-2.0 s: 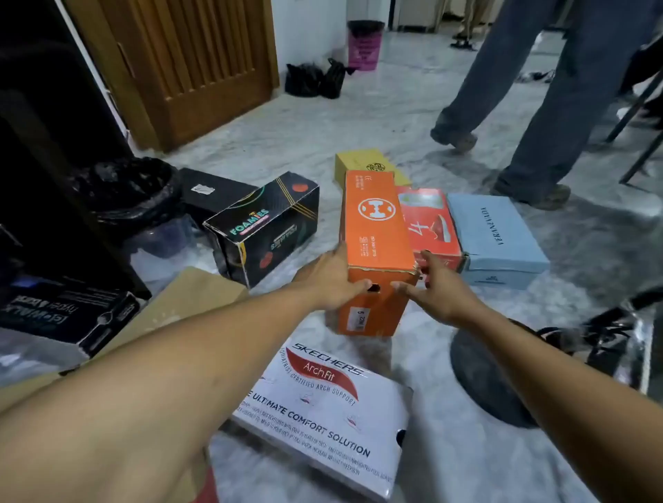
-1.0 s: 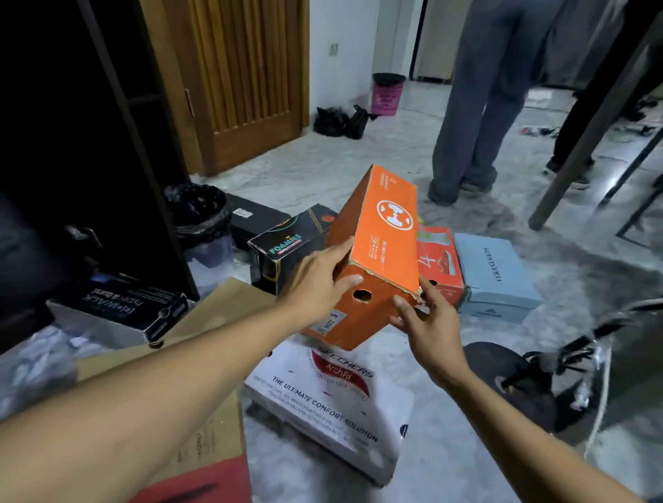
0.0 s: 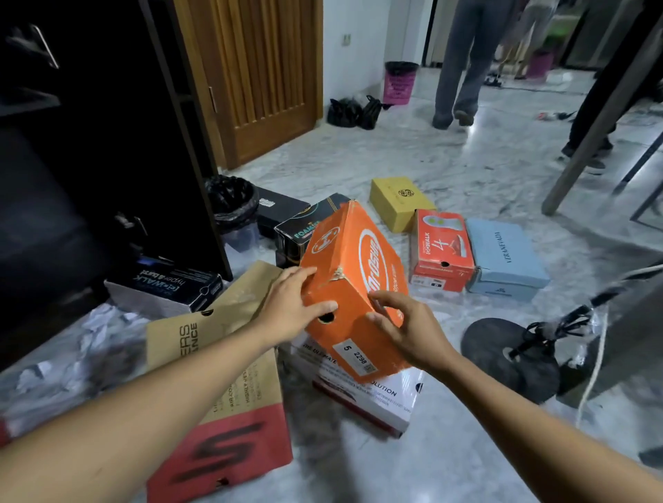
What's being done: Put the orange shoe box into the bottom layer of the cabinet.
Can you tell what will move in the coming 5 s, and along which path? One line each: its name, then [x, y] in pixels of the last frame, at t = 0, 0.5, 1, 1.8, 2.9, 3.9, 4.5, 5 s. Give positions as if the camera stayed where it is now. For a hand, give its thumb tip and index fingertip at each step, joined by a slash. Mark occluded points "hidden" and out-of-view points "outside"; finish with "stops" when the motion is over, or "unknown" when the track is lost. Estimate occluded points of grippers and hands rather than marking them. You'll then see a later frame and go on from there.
orange Dr. OSHA shoe box: [352, 288] [342, 301] [366, 321] [384, 320] outside outside outside outside
left hand: [337, 301]/[313, 266] [304, 300]/[299, 297] [310, 321]/[286, 304] [353, 339]/[323, 312] outside outside outside outside
right hand: [367, 314]/[369, 294] [364, 333]/[383, 309] [362, 387]/[376, 389] [426, 345]/[468, 311] [186, 222]/[260, 142] [22, 241]/[61, 210] outside/[36, 203] outside/[12, 185]

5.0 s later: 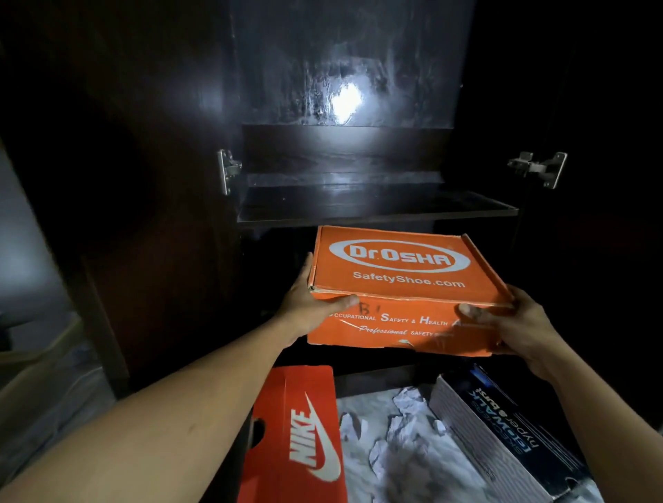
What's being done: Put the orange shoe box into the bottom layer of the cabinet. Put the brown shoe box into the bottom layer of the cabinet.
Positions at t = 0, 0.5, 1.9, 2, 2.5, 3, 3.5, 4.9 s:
orange Dr. OSHA shoe box: [406, 288] [357, 320] [319, 315] [319, 316] [310, 335] stops
left hand: [360, 301]/[312, 252] [324, 334]/[308, 310] [299, 337]/[274, 325] [300, 334]/[274, 325] [326, 295]/[288, 275] [444, 393]/[360, 305] outside outside
right hand: [460, 310]/[484, 285] [400, 336]/[415, 320] [355, 336]/[358, 311] [357, 334]/[360, 310] [416, 317]/[430, 296] [613, 449]/outside outside outside

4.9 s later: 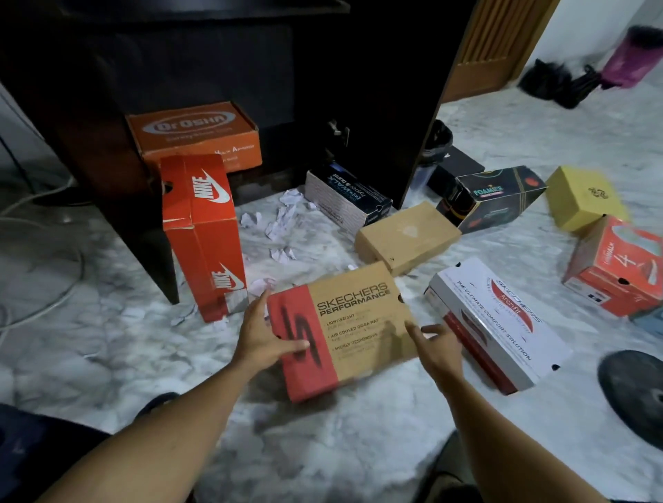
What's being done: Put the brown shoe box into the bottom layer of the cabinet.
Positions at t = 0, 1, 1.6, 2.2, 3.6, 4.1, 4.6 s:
brown and red Skechers Performance shoe box: [342, 330] [356, 322] [330, 119] [243, 87] [181, 99] [178, 93] [179, 101]
left hand: [312, 347]/[272, 290] [328, 379]/[286, 310] [290, 187]/[216, 100] [218, 97]/[177, 63] [167, 121]/[134, 112] [177, 104]/[130, 84] [172, 93]/[132, 72]
right hand: [405, 322]/[418, 333] [388, 372]/[410, 326] [394, 171]/[432, 117] [285, 87]/[307, 70] [216, 122]/[225, 98] [220, 106]/[240, 80] [232, 119]/[236, 94]

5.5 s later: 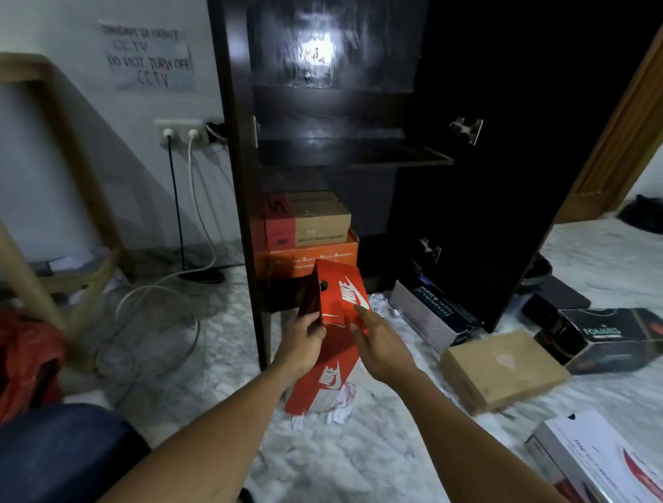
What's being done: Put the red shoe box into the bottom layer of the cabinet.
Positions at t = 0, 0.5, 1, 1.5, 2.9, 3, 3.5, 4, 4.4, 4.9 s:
red Nike shoe box: [331, 332] [362, 344] [379, 378] [380, 314] [317, 195] [316, 196] [310, 192] [312, 192] [294, 194] [294, 194]
left hand: [324, 327]/[322, 313] [355, 391]/[342, 377] [343, 403]/[325, 371] [359, 328]/[326, 293] [299, 214]/[273, 193] [301, 218]/[274, 196] [303, 208]/[276, 192] [306, 214]/[278, 195] [369, 210]/[335, 181] [507, 211]/[464, 157]
right hand: [350, 321]/[352, 305] [412, 335]/[433, 324] [421, 399]/[439, 388] [419, 339]/[437, 326] [345, 206]/[367, 190] [343, 207]/[366, 190] [339, 210]/[354, 189] [343, 221]/[360, 200] [423, 237]/[438, 213] [587, 241]/[617, 204]

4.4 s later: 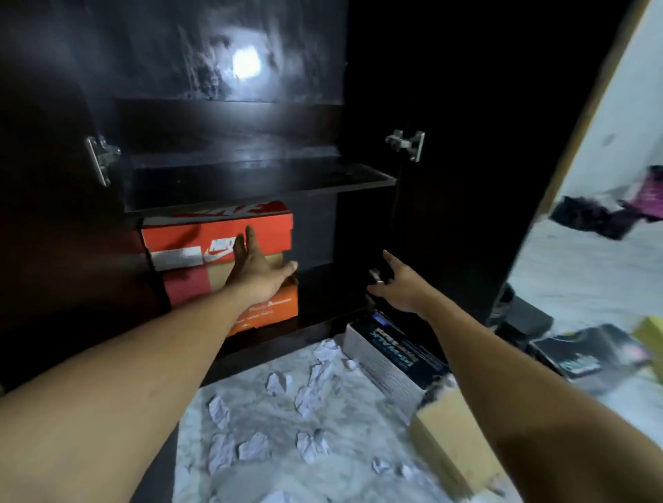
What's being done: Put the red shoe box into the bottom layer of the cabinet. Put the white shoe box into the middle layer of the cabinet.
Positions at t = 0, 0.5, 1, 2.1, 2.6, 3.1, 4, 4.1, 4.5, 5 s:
white Skechers Arch Fit shoe box: outside outside outside outside outside [446, 189] [362, 155] [361, 155] [357, 152] [365, 163]
left hand: [294, 259]/[243, 221] [487, 270]/[412, 187] [637, 470]/[567, 351] outside [604, 479]/[513, 342] [380, 201]/[324, 143] [367, 172]/[331, 139] [364, 173]/[335, 145] [356, 162]/[339, 147] [373, 228]/[357, 199]
right hand: [371, 286]/[387, 250] [604, 304]/[627, 241] outside outside outside [509, 248]/[569, 195] [396, 167]/[399, 158] [383, 172]/[390, 161] [358, 187]/[371, 168] [414, 225]/[422, 207]

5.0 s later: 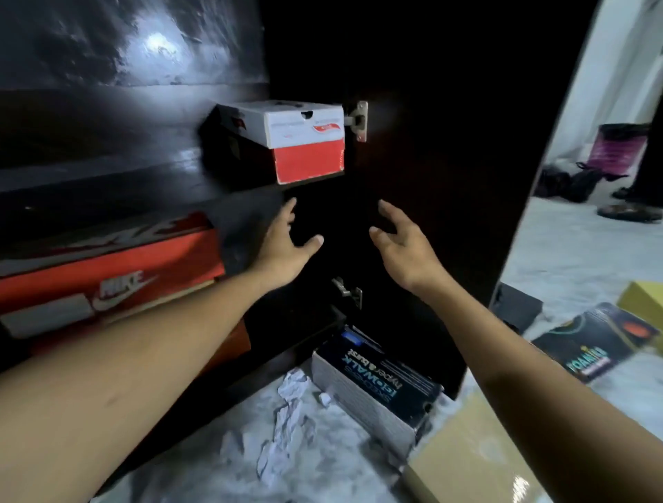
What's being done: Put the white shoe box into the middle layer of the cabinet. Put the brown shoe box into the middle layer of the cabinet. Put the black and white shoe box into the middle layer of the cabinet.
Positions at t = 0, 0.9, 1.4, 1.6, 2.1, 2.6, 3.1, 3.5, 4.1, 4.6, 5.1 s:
brown shoe box with diamond logo: [477, 456] [489, 470] outside [510, 500] [380, 299] [327, 40] [302, 53] [281, 75] [286, 78] hidden hidden
left hand: [319, 237]/[293, 200] outside/[410, 454] outside/[420, 468] outside/[399, 454] [328, 381]/[254, 256] [269, 63]/[225, 55] [316, 82]/[269, 55] [281, 85]/[252, 67] [305, 138]/[269, 98] [356, 367]/[329, 322] [348, 388]/[314, 341]
right hand: [370, 228]/[379, 201] [543, 440]/[568, 421] outside outside/[605, 494] [458, 382]/[517, 279] [380, 98]/[427, 37] [338, 103]/[340, 62] [310, 131]/[309, 100] [352, 179]/[358, 150] [409, 407]/[436, 383] [395, 427]/[420, 386]

